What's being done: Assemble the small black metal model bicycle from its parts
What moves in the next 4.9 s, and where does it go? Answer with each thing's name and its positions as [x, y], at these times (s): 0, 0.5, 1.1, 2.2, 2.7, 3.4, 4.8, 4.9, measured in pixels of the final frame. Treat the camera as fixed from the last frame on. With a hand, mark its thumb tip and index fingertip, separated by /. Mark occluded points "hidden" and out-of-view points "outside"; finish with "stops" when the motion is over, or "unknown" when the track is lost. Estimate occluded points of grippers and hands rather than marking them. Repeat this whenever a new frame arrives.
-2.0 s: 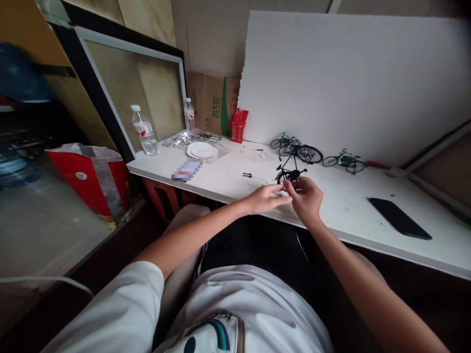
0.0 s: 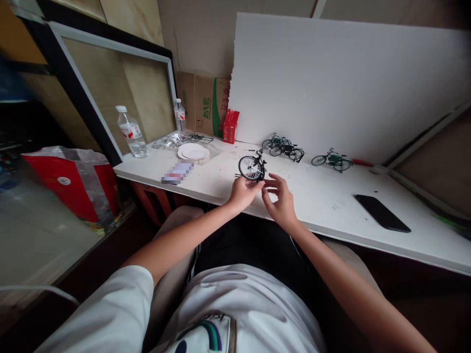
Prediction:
small black model bicycle: [254, 168] [252, 173] [249, 174] [250, 174] [250, 175] [245, 171] [247, 175] [247, 175]
left hand: [264, 182]/[263, 180] [267, 183]/[265, 180] [264, 185]/[261, 182] [264, 182]/[257, 175] [262, 183]/[257, 177] [256, 180]/[248, 174] [257, 185]/[250, 177] [257, 185]/[250, 178]
right hand: [263, 190]/[269, 174] [269, 185]/[267, 184] [267, 189]/[265, 187] [272, 183]/[279, 177] [271, 181]/[268, 185] [291, 174]/[284, 177] [297, 185]/[296, 186] [296, 183]/[295, 185]

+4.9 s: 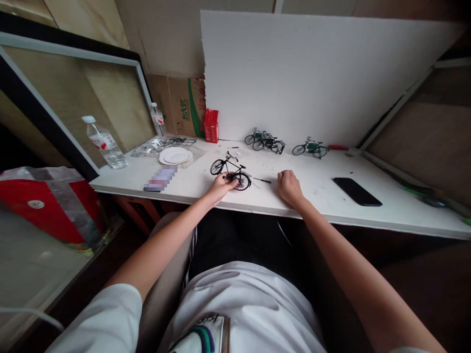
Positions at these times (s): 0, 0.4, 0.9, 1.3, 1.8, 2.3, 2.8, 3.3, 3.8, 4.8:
right hand: [279, 174]/[278, 176] [269, 175]/[272, 178] [272, 176]/[270, 173] [267, 173]/[273, 168] [253, 180]/[259, 176] [253, 180]/[259, 176] [252, 181]/[258, 177] [249, 184]/[255, 177] stops

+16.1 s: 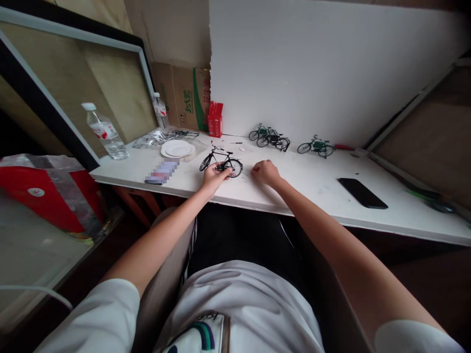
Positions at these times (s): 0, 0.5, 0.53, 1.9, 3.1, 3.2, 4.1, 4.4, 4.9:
left hand: [234, 167]/[225, 164] [233, 167]/[225, 164] [233, 167]/[225, 164] [242, 174]/[235, 166] [241, 175]/[234, 168] [241, 175]/[235, 168] [242, 171]/[233, 164] [242, 172]/[235, 167] [245, 173]/[236, 168]
right hand: [254, 171]/[253, 172] [250, 175]/[254, 176] [250, 175]/[254, 176] [242, 174]/[245, 177] [242, 172]/[243, 176] [242, 173]/[242, 177] [244, 173]/[243, 173] stops

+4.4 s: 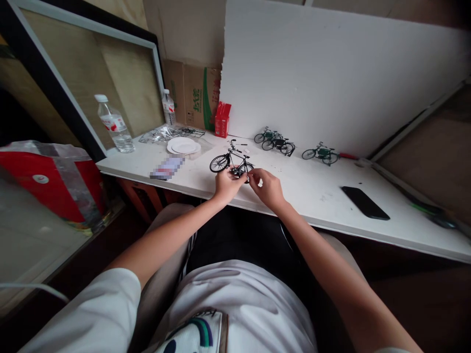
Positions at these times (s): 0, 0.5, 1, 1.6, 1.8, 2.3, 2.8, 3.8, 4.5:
left hand: [248, 174]/[241, 168] [250, 174]/[242, 169] [249, 172]/[240, 166] [249, 171]/[241, 166] [249, 172]/[241, 166] [250, 172]/[243, 165] [254, 175]/[252, 166] [254, 172]/[244, 164] [251, 172]/[241, 168]
right hand: [249, 176]/[248, 175] [251, 175]/[250, 174] [251, 173]/[251, 174] [251, 172]/[250, 173] [251, 171]/[250, 174] [252, 173]/[251, 173] [260, 174]/[259, 174] [255, 171]/[255, 174] [250, 170]/[252, 177]

